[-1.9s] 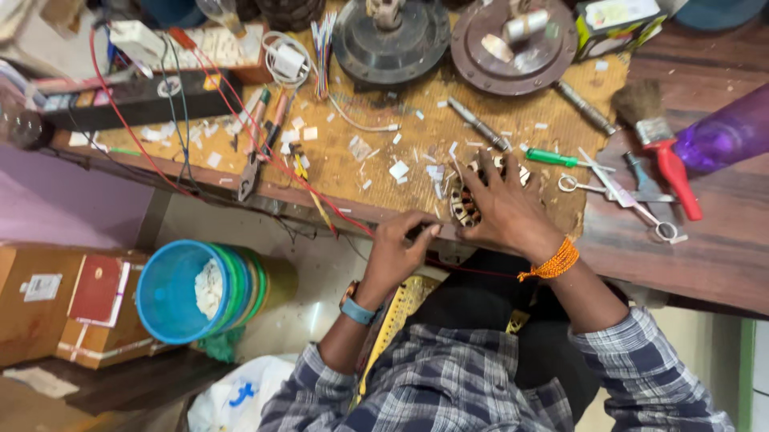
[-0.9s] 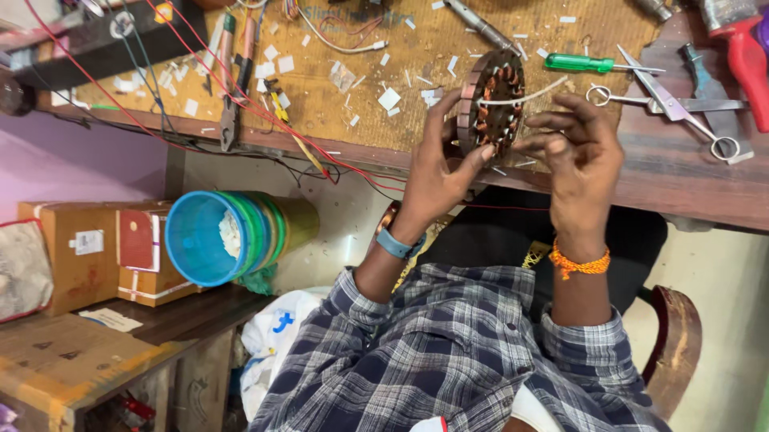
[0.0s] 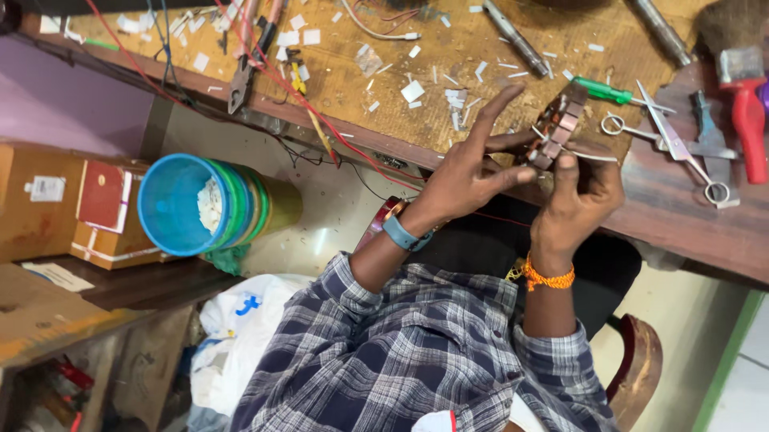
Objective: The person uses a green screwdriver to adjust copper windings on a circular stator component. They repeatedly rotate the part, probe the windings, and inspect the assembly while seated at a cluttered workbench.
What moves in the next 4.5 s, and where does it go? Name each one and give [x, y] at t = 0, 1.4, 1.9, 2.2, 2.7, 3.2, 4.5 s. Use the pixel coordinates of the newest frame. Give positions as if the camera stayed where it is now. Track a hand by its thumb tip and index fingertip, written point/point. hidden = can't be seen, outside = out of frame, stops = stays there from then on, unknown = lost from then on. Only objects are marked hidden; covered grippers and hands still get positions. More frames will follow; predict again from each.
round stator with copper windings: [556, 127] [541, 142] [551, 147] [565, 141] [560, 132] [567, 147] [515, 164]
thin white insulation sleeve: [579, 154] [581, 174] [607, 175] [738, 137] [689, 74] stops
left hand: [533, 176]/[518, 93] [505, 89]/[505, 71] [547, 150]/[574, 109] [559, 154]/[575, 109] [554, 149]/[565, 92] [567, 171]/[584, 89] [481, 162]/[502, 135]
right hand: [566, 150]/[569, 149] [542, 169]/[574, 156] [606, 172]/[596, 157] outside/[760, 125] [580, 152]/[599, 138] [624, 134]/[640, 140] [549, 209]/[574, 180]

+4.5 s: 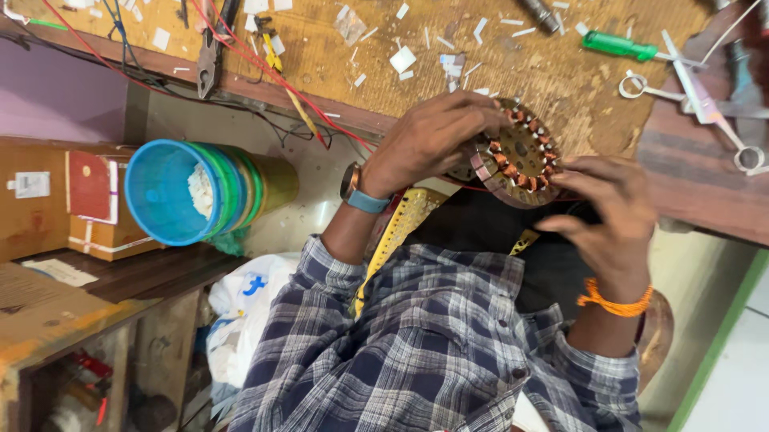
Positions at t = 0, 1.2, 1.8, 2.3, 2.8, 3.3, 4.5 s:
round stator with copper windings: [515, 154] [543, 131] [538, 134] [534, 140] [532, 142] [508, 168] [514, 208]
left hand: [478, 151]/[501, 123] [487, 175]/[519, 134] [485, 184]/[511, 147] [474, 181]/[510, 153] [455, 194]/[467, 166] [485, 178]/[471, 131] [505, 219]/[502, 149]
right hand: [552, 203]/[580, 172] [554, 200]/[558, 151] [584, 159]/[594, 147] [569, 167]/[580, 129] [511, 207]/[512, 111] [494, 248]/[548, 150] [565, 186]/[573, 152]

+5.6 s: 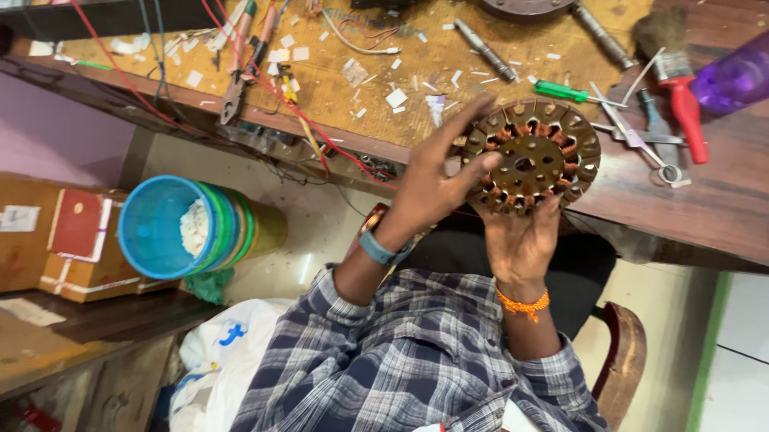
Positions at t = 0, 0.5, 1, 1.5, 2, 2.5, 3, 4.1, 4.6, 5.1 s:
round stator with copper windings: [531, 158] [530, 214] [478, 254] [503, 247] [525, 201] [529, 204] [528, 192] [526, 182] stops
left hand: [497, 160]/[489, 99] [493, 220]/[507, 146] [442, 168]/[446, 147] [476, 259]/[483, 217] [505, 181]/[512, 133] [502, 177]/[510, 134] [503, 171]/[510, 123] [509, 162]/[525, 121] [485, 186]/[484, 146] [476, 177]/[482, 156]
right hand: [558, 200]/[538, 151] [530, 243]/[555, 207] [478, 322]/[469, 315] [517, 270]/[537, 261] [552, 213]/[552, 182] [552, 214]/[557, 183] [561, 209]/[561, 171] [559, 201]/[553, 163] [560, 208]/[555, 166] [567, 205]/[552, 161]

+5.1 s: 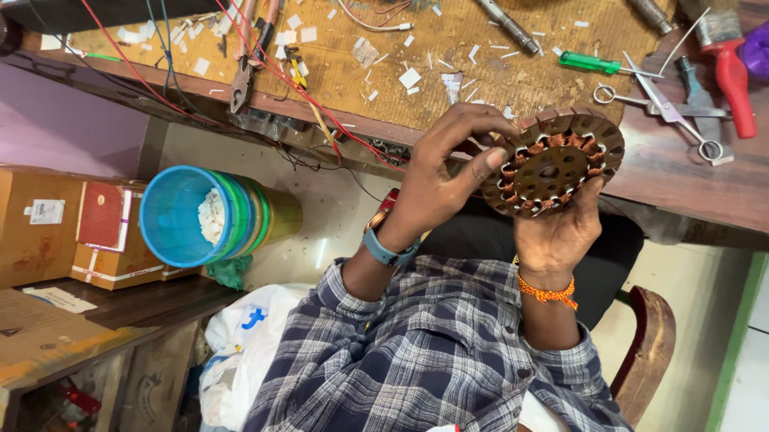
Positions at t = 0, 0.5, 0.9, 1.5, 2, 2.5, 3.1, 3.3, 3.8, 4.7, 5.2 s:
round stator with copper windings: [552, 163] [561, 164] [555, 176] [555, 177] [555, 174] [545, 193] [543, 164] [579, 184] [635, 195] [609, 164] [493, 147]
left hand: [503, 155]/[508, 133] [517, 165]/[517, 108] [532, 170]/[549, 118] [532, 161]/[550, 117] [535, 166]/[545, 127] [514, 210]/[518, 163] [512, 193]/[542, 183] [539, 217]/[565, 209] [571, 270]/[596, 218] [509, 173]/[509, 160] [450, 137]/[451, 116]
right hand: [601, 181]/[583, 135] [601, 196]/[605, 145] [593, 208]/[600, 148] [590, 201]/[594, 141] [586, 201]/[597, 144] [587, 219]/[593, 185] [625, 212]/[576, 144] [653, 259]/[594, 137] [706, 288]/[697, 137] [652, 251]/[641, 139] [528, 231]/[579, 162]

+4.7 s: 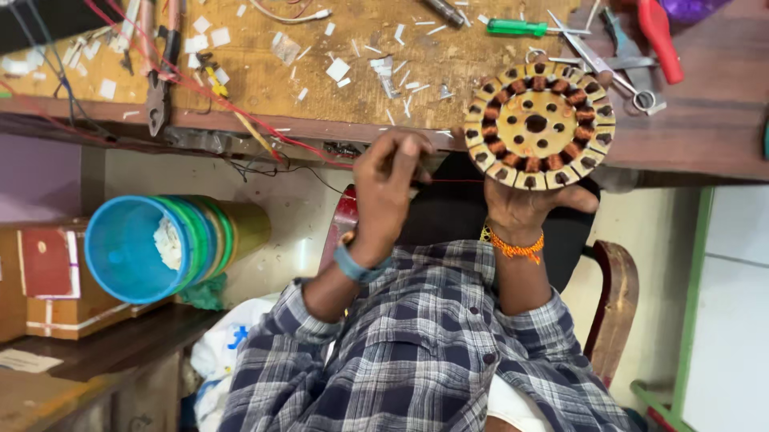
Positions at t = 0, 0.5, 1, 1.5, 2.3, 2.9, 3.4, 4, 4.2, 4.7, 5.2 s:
round stator with copper windings: [540, 126] [419, 127] [441, 136] [447, 74] [447, 84] [462, 85] [463, 87] [453, 77] [444, 76] stops
left hand: [437, 152]/[438, 137] [371, 123]/[374, 100] [441, 70]/[451, 43] [430, 98]/[421, 38] [448, 96]/[407, 11] [452, 105]/[428, 16] [450, 102]/[414, 12] [440, 93]/outside [436, 95]/[403, 4] [433, 92]/[420, 31] [442, 88]/[421, 37]
right hand: [588, 210]/[569, 96] [467, 208]/[506, 130] [436, 123]/[442, 40] [455, 76]/[496, 20] [438, 75]/[465, 42] [477, 62]/[480, 31] [494, 69]/[501, 14] [436, 92]/[454, 60] [439, 74]/[449, 68] [441, 91]/[454, 95] [443, 103]/[458, 105]

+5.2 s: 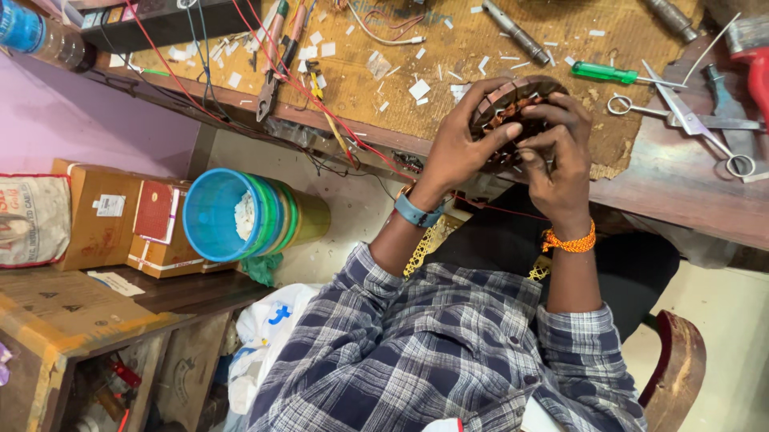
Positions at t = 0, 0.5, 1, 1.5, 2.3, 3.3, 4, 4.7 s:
round stator with copper windings: [519, 122] [520, 123] [535, 137] [532, 139] [522, 136] [534, 190] [538, 200] [539, 151]
left hand: [519, 129]/[509, 82] [517, 128]/[511, 85] [527, 152]/[533, 108] [526, 155]/[532, 111] [517, 149]/[504, 124] [510, 210]/[529, 183] [500, 208]/[533, 198] [526, 168]/[527, 135]
right hand: [517, 143]/[532, 147] [546, 144]/[552, 142] [568, 149]/[554, 137] [564, 135]/[551, 145] [625, 155]/[630, 146] [551, 198]/[566, 183] [571, 219]/[574, 197] [550, 161]/[575, 132]

